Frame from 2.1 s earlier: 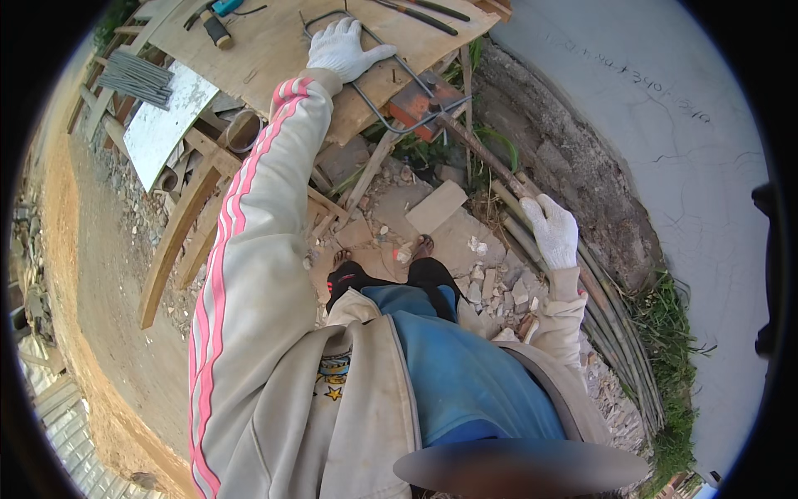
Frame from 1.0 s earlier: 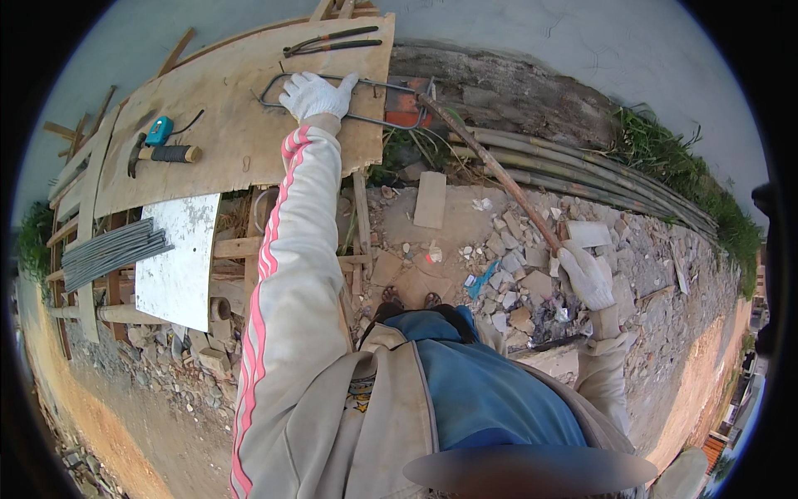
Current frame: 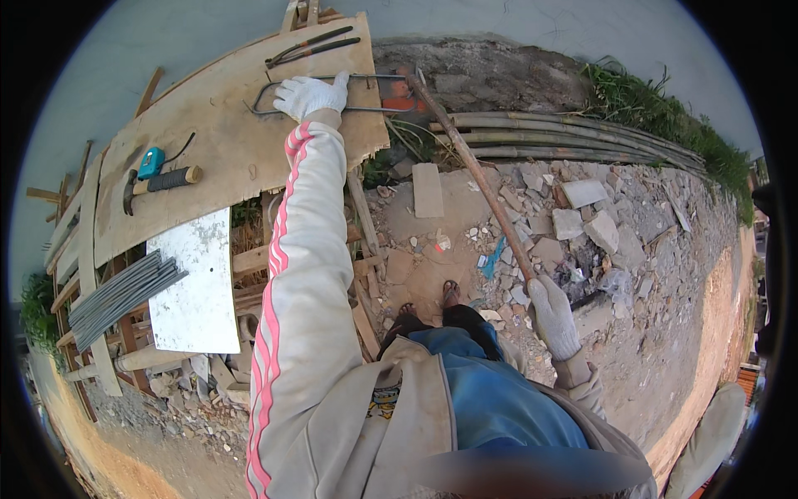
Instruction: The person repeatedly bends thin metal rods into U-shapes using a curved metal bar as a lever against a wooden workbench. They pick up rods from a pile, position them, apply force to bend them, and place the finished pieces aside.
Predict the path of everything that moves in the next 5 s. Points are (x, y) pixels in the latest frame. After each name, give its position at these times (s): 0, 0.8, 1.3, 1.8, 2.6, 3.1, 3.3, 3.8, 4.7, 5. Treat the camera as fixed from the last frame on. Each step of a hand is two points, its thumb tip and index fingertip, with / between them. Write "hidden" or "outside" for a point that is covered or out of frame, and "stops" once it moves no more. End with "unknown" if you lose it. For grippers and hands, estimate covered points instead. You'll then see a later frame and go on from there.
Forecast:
rusty metal bending bar: (486, 190) (494, 182) (464, 199) (436, 211) (422, 209) (394, 211) (381, 210) (405, 202) (424, 70) (427, 63)
thin steel rod: (339, 94) (341, 95) (336, 92) (338, 92) (338, 93) (337, 94) (338, 94) (335, 94) (315, 117) (313, 94)
left hand: (343, 76)/(290, 80) (346, 77)/(294, 83) (348, 80)/(300, 78) (349, 79)/(304, 78) (351, 80)/(305, 78) (355, 80)/(308, 79) (353, 82)/(307, 79) (311, 80)/(290, 83) (240, 123)/(229, 131) (222, 81)/(221, 81)
right hand: (535, 282)/(531, 289) (557, 282)/(547, 291) (501, 308)/(490, 314) (437, 320)/(438, 331) (395, 321)/(405, 324) (346, 325)/(352, 330) (337, 325)/(339, 331) (387, 338)/(394, 344) (407, 68)/(412, 77) (413, 71)/(415, 74)

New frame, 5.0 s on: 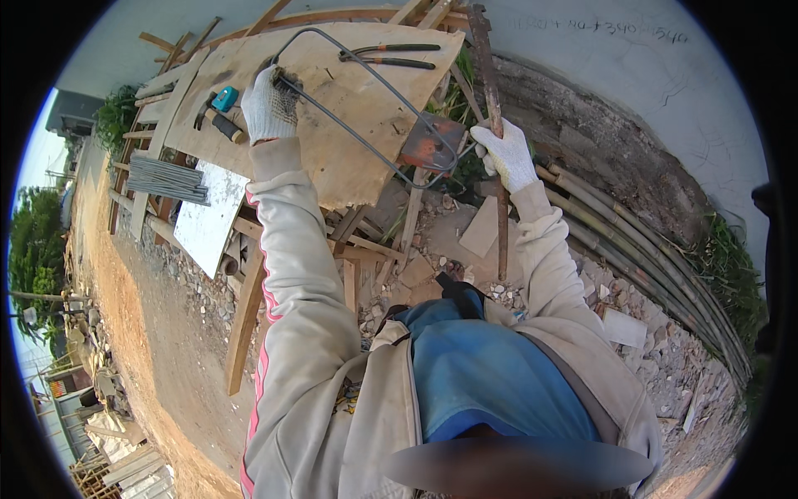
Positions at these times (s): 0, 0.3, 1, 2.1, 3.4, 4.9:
rusty metal bending bar: (496, 125) (512, 115) (490, 144) (505, 150) (547, 185) (546, 137)
thin steel rod: (364, 107) (354, 81) (392, 214) (392, 209) (393, 200) (381, 201)
left hand: (276, 71)/(278, 68) (174, 85)/(205, 68) (325, 271)/(340, 275) (319, 256)/(332, 266) (309, 253)/(312, 252) (307, 251)/(310, 250)
right hand: (473, 128)/(478, 131) (483, 122)/(484, 117) (470, 151)/(474, 151) (485, 159)/(491, 160) (553, 198)/(557, 204) (546, 142)/(557, 139)

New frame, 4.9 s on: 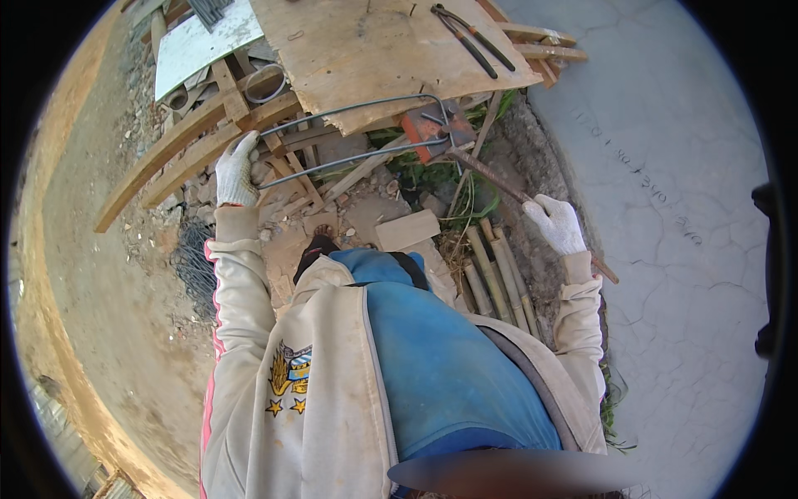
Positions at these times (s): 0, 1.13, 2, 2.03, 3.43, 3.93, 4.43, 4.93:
rusty metal bending bar: (529, 202) (488, 233) (418, 254) (418, 260) (308, 250) (285, 215) (281, 224) (458, 317)
thin steel rod: (349, 140) (357, 139) (348, 148) (349, 149) (357, 146) (351, 147) (358, 147) (361, 154)
left hand: (253, 133)/(255, 134) (261, 135)/(273, 144) (285, 147)/(292, 161) (285, 146)/(293, 160) (296, 140)/(303, 154) (298, 148)/(305, 163) (299, 149)/(314, 154) (282, 164)/(302, 161)
right hand: (526, 206)/(535, 211) (484, 236)/(492, 254) (405, 266)/(413, 274) (403, 276)/(411, 283) (242, 318)/(227, 323) (216, 256)/(202, 266) (212, 272)/(215, 283) (290, 344)/(296, 345)

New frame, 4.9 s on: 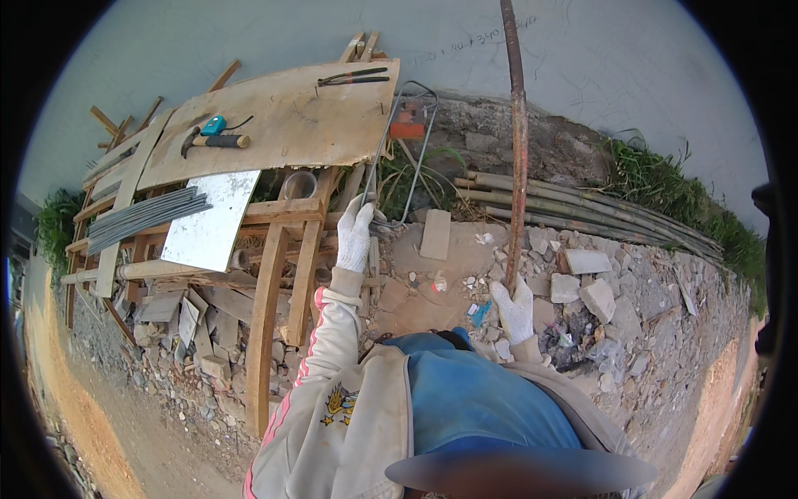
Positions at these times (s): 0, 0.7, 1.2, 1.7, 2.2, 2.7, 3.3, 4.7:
rusty metal bending bar: (520, 143) (486, 285) (471, 278) hidden hidden hidden hidden (489, 157)
thin steel rod: (401, 152) (354, 381) hidden hidden hidden hidden hidden hidden
thin steel rod: hidden hidden hidden hidden hidden hidden (141, 208) (345, 113)
left hand: (368, 207)/(374, 198) (365, 400)/(368, 396) (387, 388)/(387, 389) (303, 272)/(304, 261) (177, 202)/(170, 218) (172, 213)/(178, 224) (150, 191)/(156, 193) (390, 120)/(401, 127)
right hand: (493, 284)/(495, 285) (504, 307)/(507, 300) (488, 298)/(495, 292) (478, 300)/(488, 301) (476, 263)/(487, 268) (474, 241)/(486, 246) (485, 219)/(497, 222) (482, 177)/(490, 181)

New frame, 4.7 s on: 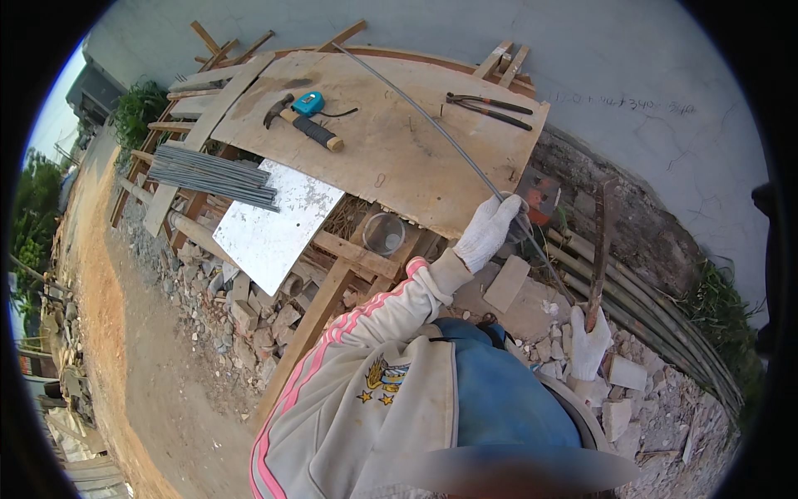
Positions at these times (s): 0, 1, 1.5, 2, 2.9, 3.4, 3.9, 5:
rusty metal bending bar: (596, 287) (613, 243) (597, 231) (592, 224) (633, 233) (609, 212) (598, 191) (602, 194)
thin steel rod: (468, 162) (525, 189) (513, 178) (503, 169) (528, 200) (527, 201) (522, 203) (545, 209)
left hand: (516, 199)/(525, 209) (472, 169)/(456, 159) (473, 150)/(452, 136) (468, 144)/(443, 130) (472, 145)/(442, 126) (471, 146)/(440, 125) (469, 146)/(436, 125) (620, 273)/(623, 287)
right hand: (578, 307)/(583, 313) (613, 259)/(620, 263) (599, 250)/(606, 255) (593, 244)/(599, 245) (636, 251)/(639, 244) (617, 220)/(623, 217) (603, 197)/(613, 190) (602, 200)/(613, 193)

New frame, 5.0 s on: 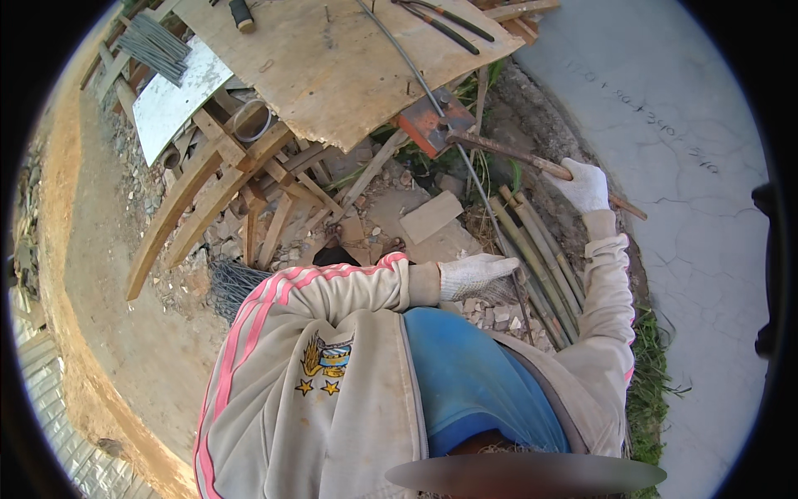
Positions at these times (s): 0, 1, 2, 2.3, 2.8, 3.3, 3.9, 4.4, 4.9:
rusty metal bending bar: (551, 167) (561, 176) (525, 255) (522, 255) (522, 245) (512, 253) (467, 277) (426, 284) (395, 304)
thin steel rod: (459, 147) (463, 142) (409, 154) (403, 159) (418, 162) (431, 164) (388, 163) (369, 143) (377, 142)
left hand: (519, 262)/(522, 281) (509, 301)/(509, 320) (326, 320)/(326, 334) (312, 314)/(308, 325) (316, 317)/(320, 324) (322, 314)/(322, 308) (253, 238)/(260, 223) (245, 183)/(256, 167) (245, 156)/(255, 143)
right hand: (547, 174)/(566, 175) (562, 178)/(572, 182) (507, 239)/(525, 254) (506, 253)/(526, 263) (531, 340)/(543, 346) (519, 335)/(529, 343) (452, 354)/(465, 364) (404, 349)/(414, 361) (370, 345)/(382, 355)

